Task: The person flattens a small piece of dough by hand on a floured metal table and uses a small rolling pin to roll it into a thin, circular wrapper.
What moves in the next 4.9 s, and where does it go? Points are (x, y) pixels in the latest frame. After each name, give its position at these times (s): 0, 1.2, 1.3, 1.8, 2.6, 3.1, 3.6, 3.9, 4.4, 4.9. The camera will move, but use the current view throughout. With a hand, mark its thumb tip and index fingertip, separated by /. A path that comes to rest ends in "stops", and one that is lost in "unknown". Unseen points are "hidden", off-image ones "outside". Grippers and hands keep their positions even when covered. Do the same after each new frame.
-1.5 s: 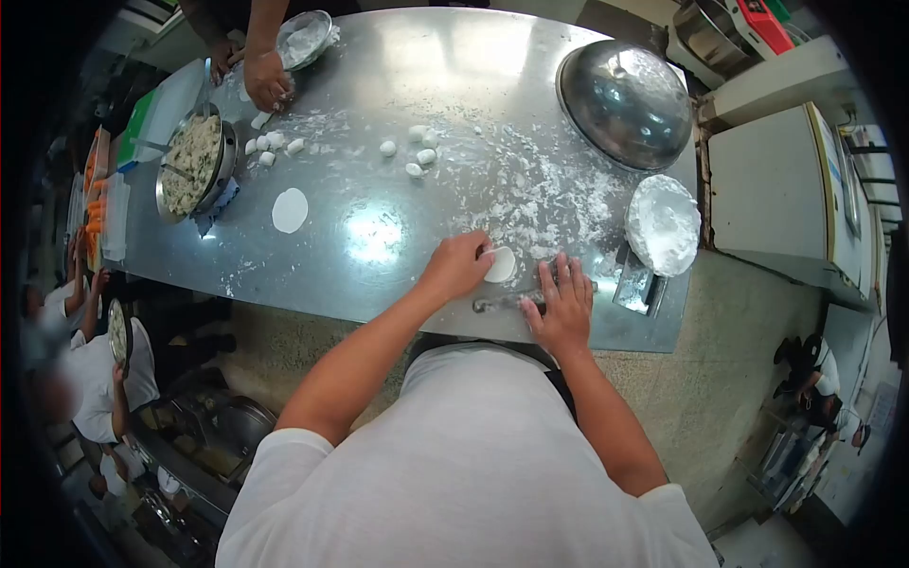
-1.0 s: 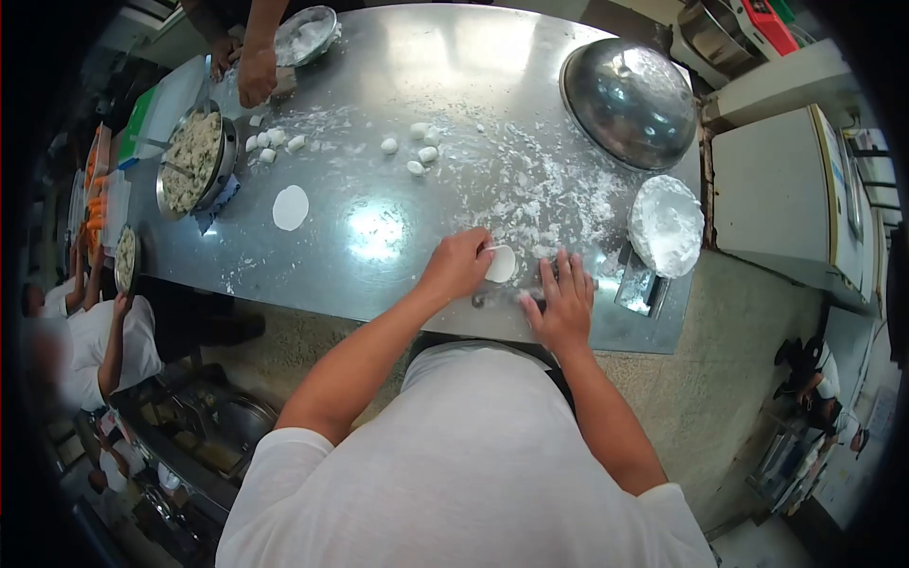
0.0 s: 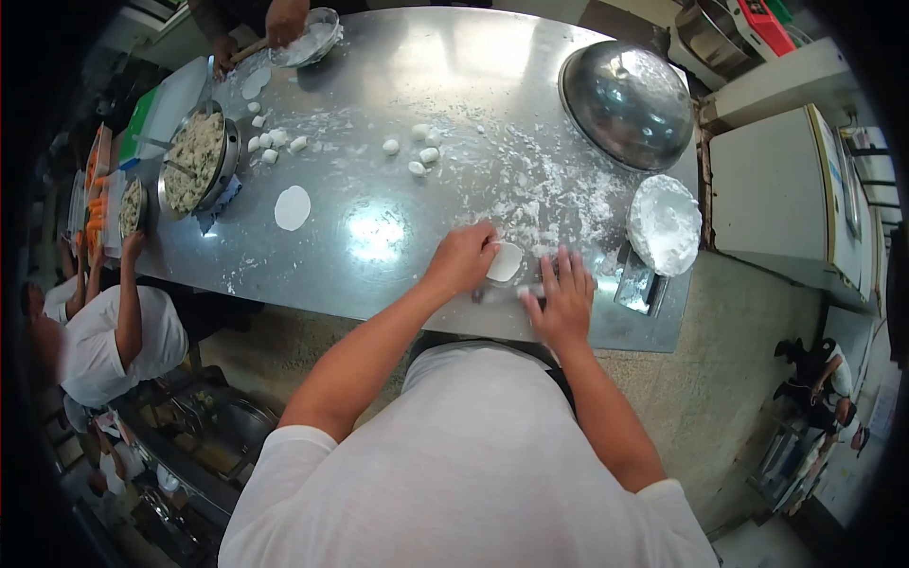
small rolling pin: (514, 293) (515, 259) (519, 238) (513, 240) (512, 305) (512, 307) (512, 307) (513, 239) (508, 246) (512, 284)
round dough wrapper: (503, 261) (504, 257) (511, 247) (508, 248) (500, 268) (497, 266) (501, 268) (506, 251) (502, 253) (315, 233)
left hand: (497, 243)/(493, 237) (492, 258)/(489, 235) (503, 240)/(500, 223) (499, 240)/(497, 223) (488, 260)/(487, 242) (484, 254)/(484, 239) (482, 249)/(484, 232) (495, 235)/(496, 218) (494, 243)/(494, 228) (304, 209)/(312, 204)
right hand: (525, 289)/(548, 252) (517, 251)/(540, 211) (522, 221)/(549, 184) (519, 217)/(545, 181) (521, 302)/(539, 264) (525, 306)/(542, 269) (525, 302)/(540, 265) (516, 215)/(539, 177) (511, 222)/(531, 185) (524, 279)/(539, 246)

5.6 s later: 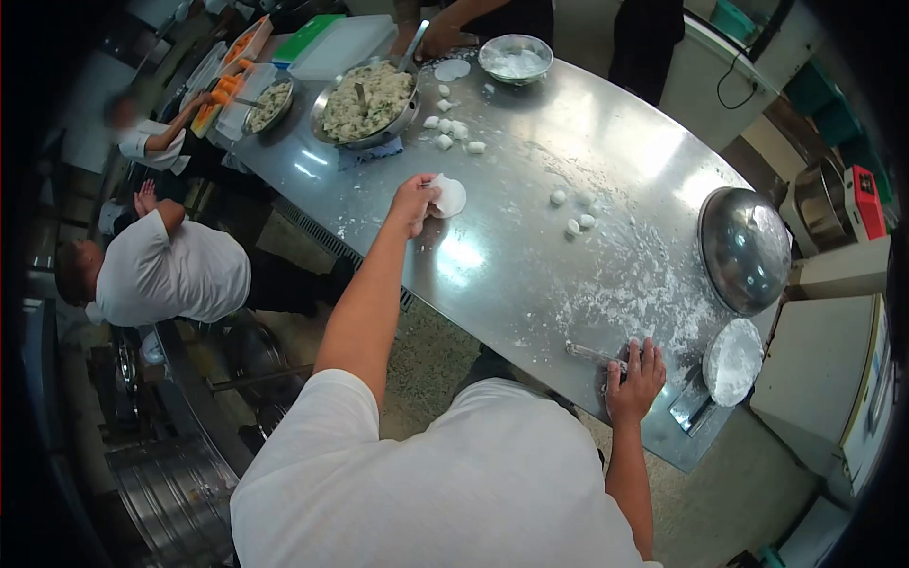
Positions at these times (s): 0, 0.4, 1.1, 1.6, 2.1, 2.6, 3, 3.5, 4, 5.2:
small rolling pin: (601, 358) (600, 358) (599, 357) (624, 370) (623, 368) (616, 364) (610, 361) stops
left hand: (440, 185)/(438, 174) (432, 182)/(419, 165) (583, 238)/(583, 224) (721, 353)/(725, 351) (747, 331)/(753, 329) (733, 359)/(737, 355) (733, 365)/(739, 358) (664, 316)/(671, 312) (647, 310)/(665, 282) (647, 291)/(661, 265)

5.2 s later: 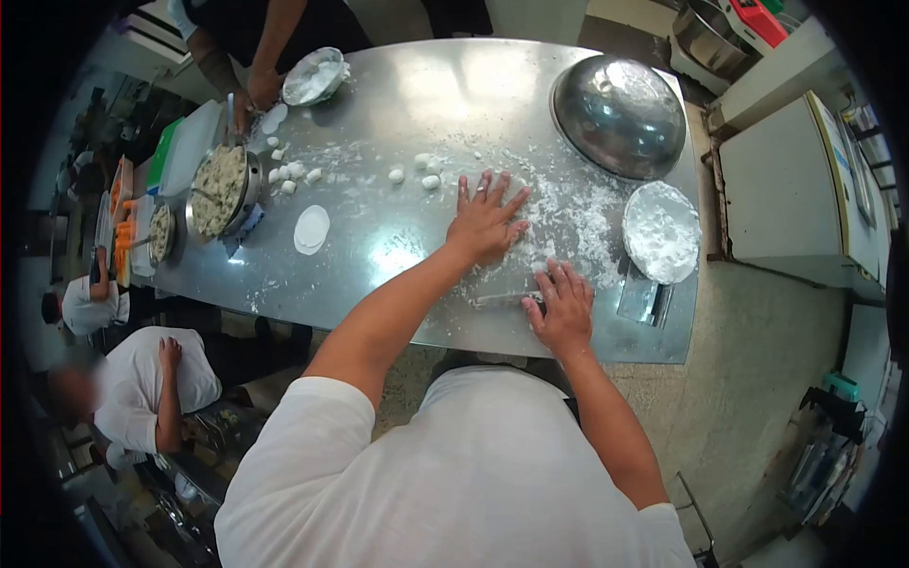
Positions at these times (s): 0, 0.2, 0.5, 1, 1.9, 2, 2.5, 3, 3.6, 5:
small rolling pin: (513, 298) (512, 297) (511, 298) (512, 297) (510, 307) (512, 298) (518, 289) (519, 288) (511, 261) (516, 283)
dough piece / wrapper: hidden hidden (475, 263) (472, 269) (504, 282) stops
left hand: (523, 212)/(525, 180) (526, 222)/(529, 190) (497, 203)/(496, 191) (468, 261)/(486, 252) (500, 267)/(497, 258) (501, 271)/(500, 262) (501, 276)/(495, 270) (498, 274)/(495, 270) (499, 255)/(494, 249) (493, 278)/(492, 268)
right hand: (530, 291)/(541, 264) (528, 297)/(539, 268) (528, 296)/(540, 269) (529, 295)/(540, 268) (524, 305)/(539, 267) (521, 292)/(539, 254) (521, 284)/(541, 244) (523, 285)/(543, 247) (518, 234)/(541, 199) (519, 270)/(541, 232)

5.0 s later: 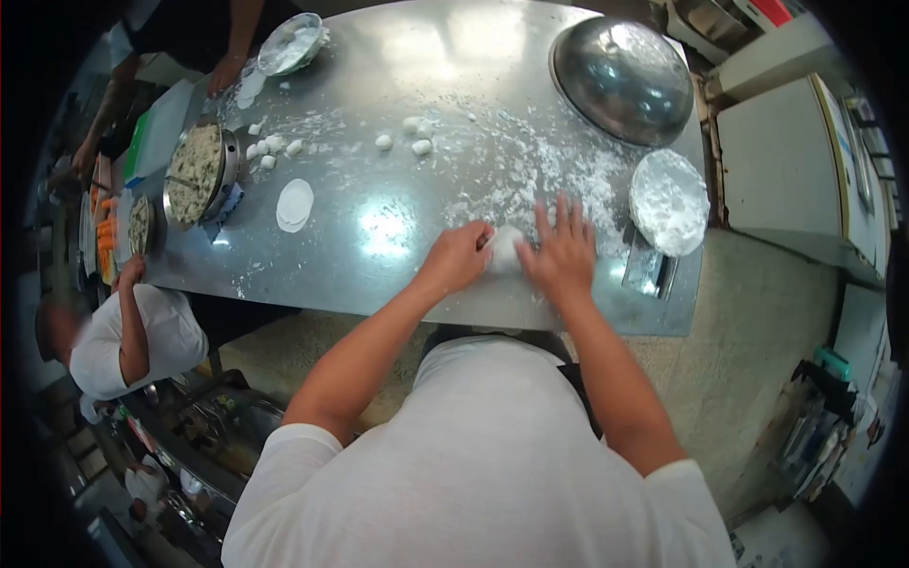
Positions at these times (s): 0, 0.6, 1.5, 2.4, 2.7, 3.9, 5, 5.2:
small rolling pin: (517, 253) (513, 219) (519, 268) (516, 288) (519, 236) (515, 296) (522, 276) (523, 272)
dough piece / wrapper: (504, 248) (507, 231) (510, 248) (506, 248) (509, 231) (507, 259) (311, 196) (313, 195)
left hand: (493, 248)/(491, 238) (495, 221)/(494, 206) (493, 244)/(491, 235) (486, 242)/(485, 233) (496, 221)/(498, 203) (490, 242)/(495, 230) (285, 202)/(271, 197) (292, 200)/(279, 200)
right hand: (519, 240)/(542, 199) (517, 192)/(545, 154) (524, 251)/(544, 209) (528, 281)/(547, 239) (523, 230)/(547, 188) (531, 292)/(545, 254) unknown

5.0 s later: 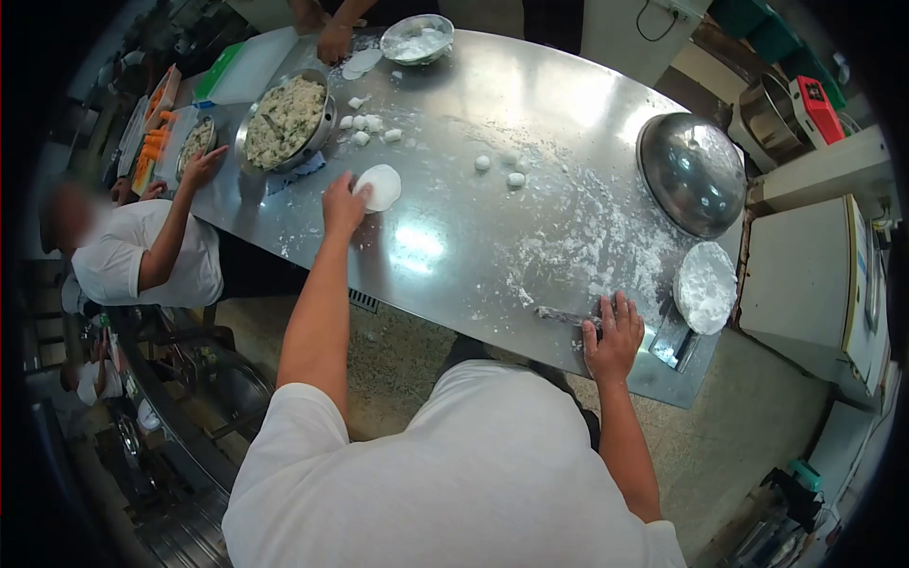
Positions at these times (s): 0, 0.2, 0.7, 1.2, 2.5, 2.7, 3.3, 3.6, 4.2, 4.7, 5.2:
dough piece / wrapper: (378, 187) (379, 188) (409, 210) (420, 270) (195, 171) (217, 183) (217, 183) (217, 183) hidden hidden hidden
large metal bowl of filling: (288, 122) (288, 122) (288, 122) (288, 122) (288, 122) (288, 122) (288, 122) (288, 125) (305, 135) (337, 150) (337, 150)
bunch of small dough pieces: (366, 128) (366, 128) (366, 128) (366, 128) (366, 128) (366, 128) (366, 128) (366, 128) (366, 128) (366, 128) (421, 134)
left hand: (365, 182)/(352, 172) (372, 182)/(358, 178) (404, 207)/(395, 190) (399, 265)/(394, 239) (195, 189)/(191, 193) (290, 195)/(285, 188) (331, 151)/(310, 152) (331, 143)/(312, 147) (359, 172)/(332, 166) (407, 204)/(393, 190) (450, 131)/(430, 112)

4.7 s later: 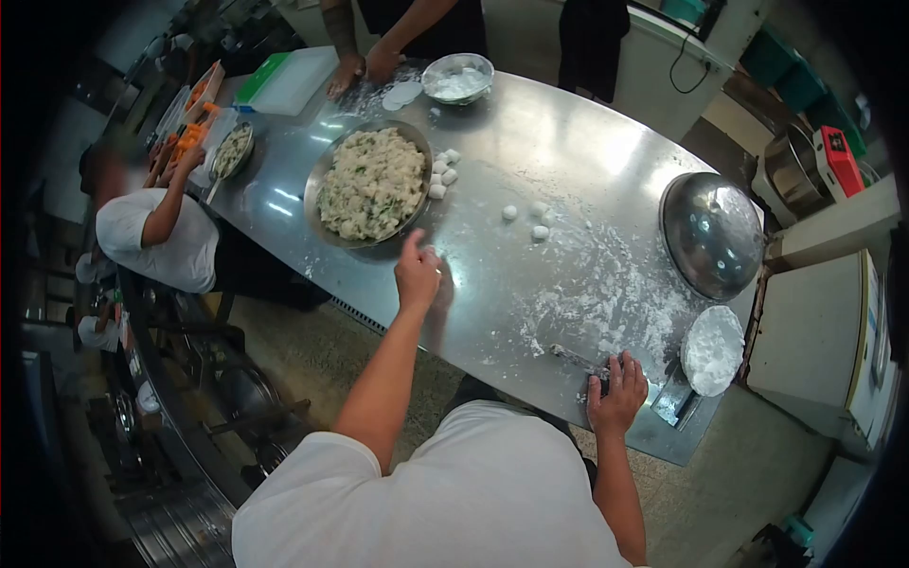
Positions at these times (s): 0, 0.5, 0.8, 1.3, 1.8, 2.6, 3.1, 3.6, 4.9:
bunch of small dough pieces: (443, 172) (454, 177) (498, 220) (480, 214) (480, 214) (480, 214) (463, 179) (482, 166) (520, 243)
few small dough balls: (533, 219) (533, 219) (533, 219) (517, 207) (551, 210) (469, 152) hidden hidden hidden
left hand: (433, 244)/(421, 228) (481, 176)/(464, 155) (524, 219)/(512, 193) (523, 206)/(531, 194) (557, 212)/(558, 196) (485, 156)/(486, 146) (478, 203)/(471, 183) (493, 176)/(482, 152) (596, 278)/(598, 266)

